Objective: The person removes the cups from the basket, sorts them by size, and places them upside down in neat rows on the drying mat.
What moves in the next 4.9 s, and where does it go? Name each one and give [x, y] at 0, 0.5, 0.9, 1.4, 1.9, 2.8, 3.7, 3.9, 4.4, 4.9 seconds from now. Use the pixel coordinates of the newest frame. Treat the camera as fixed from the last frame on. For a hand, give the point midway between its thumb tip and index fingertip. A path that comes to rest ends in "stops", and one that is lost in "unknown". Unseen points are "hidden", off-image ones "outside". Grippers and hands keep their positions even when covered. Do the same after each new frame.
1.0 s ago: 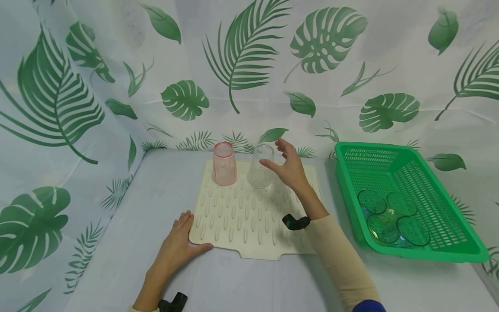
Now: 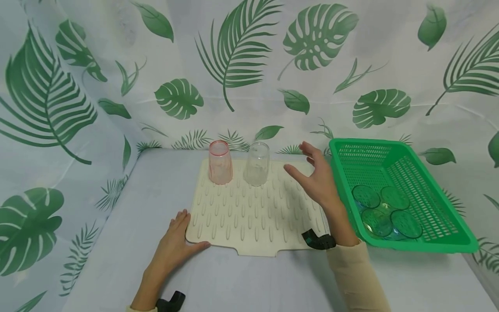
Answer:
right hand: [303, 155] [325, 162] [347, 168] [370, 174] [401, 178] [414, 191] [405, 197] [404, 200] [404, 199] [412, 193]

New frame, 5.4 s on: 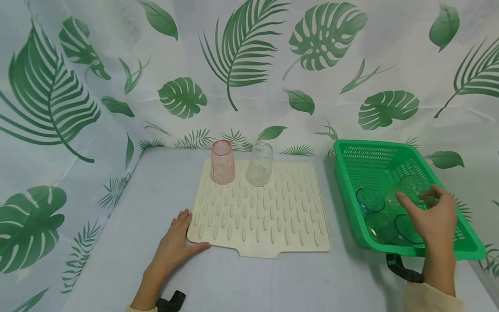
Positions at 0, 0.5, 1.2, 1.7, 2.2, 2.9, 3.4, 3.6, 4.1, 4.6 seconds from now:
small yellow-green cup: [408, 192] [414, 195] [389, 186] [360, 181] [331, 183] [294, 193] [276, 203] [272, 208] [262, 217] [259, 220]
right hand: [424, 190] [436, 193] [406, 184] [375, 179] [342, 182] [305, 192] [287, 203] [282, 207] [273, 215] [271, 221]

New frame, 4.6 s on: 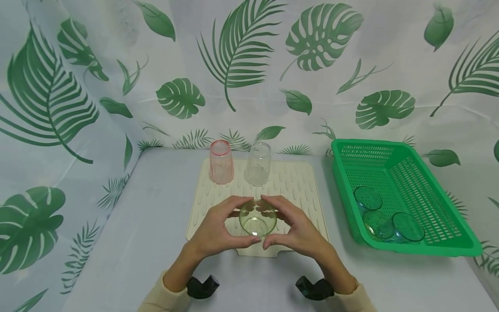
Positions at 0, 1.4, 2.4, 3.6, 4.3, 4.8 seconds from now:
small yellow-green cup: [257, 219] [255, 214] [249, 192] [227, 189] [220, 190] [219, 190]
left hand: [265, 218] [249, 219] [213, 220] [210, 226] unknown
right hand: [269, 220] [271, 208] [264, 185] [234, 183] [227, 183] [226, 182]

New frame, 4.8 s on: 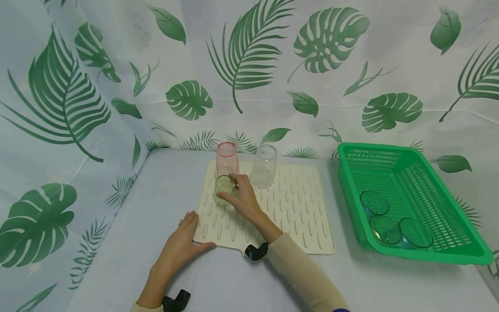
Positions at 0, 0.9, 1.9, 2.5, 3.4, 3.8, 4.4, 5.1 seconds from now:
right hand: [232, 184] [242, 185] [273, 180] [298, 178] [358, 178] [382, 184] [398, 193] [389, 200]

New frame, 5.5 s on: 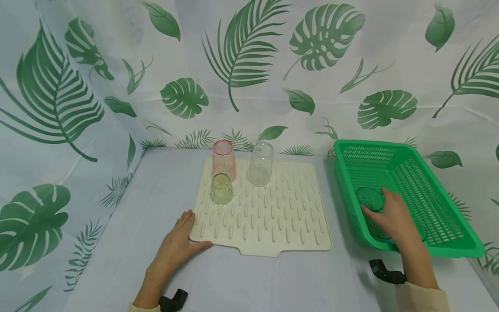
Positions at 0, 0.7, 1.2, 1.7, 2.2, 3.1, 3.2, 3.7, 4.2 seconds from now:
small blue cup: [369, 201] [369, 200] [373, 195] [378, 188] [370, 186] [330, 194] [326, 195] [312, 199] [302, 204]
right hand: [380, 198] [381, 200] [382, 192] [384, 186] [377, 183] [336, 192] [331, 193] [317, 197] [307, 202]

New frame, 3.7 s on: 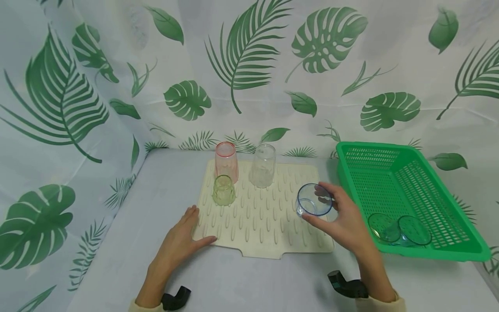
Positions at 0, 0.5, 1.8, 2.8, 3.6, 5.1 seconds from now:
small blue cup: [313, 201] [303, 206] [273, 224] [263, 229] [260, 227] [284, 206]
left hand: [216, 222] [233, 211] [270, 224] [271, 229] [269, 227] [248, 232]
right hand: [319, 199] [309, 204] [280, 222] [272, 229] [263, 235] [299, 199]

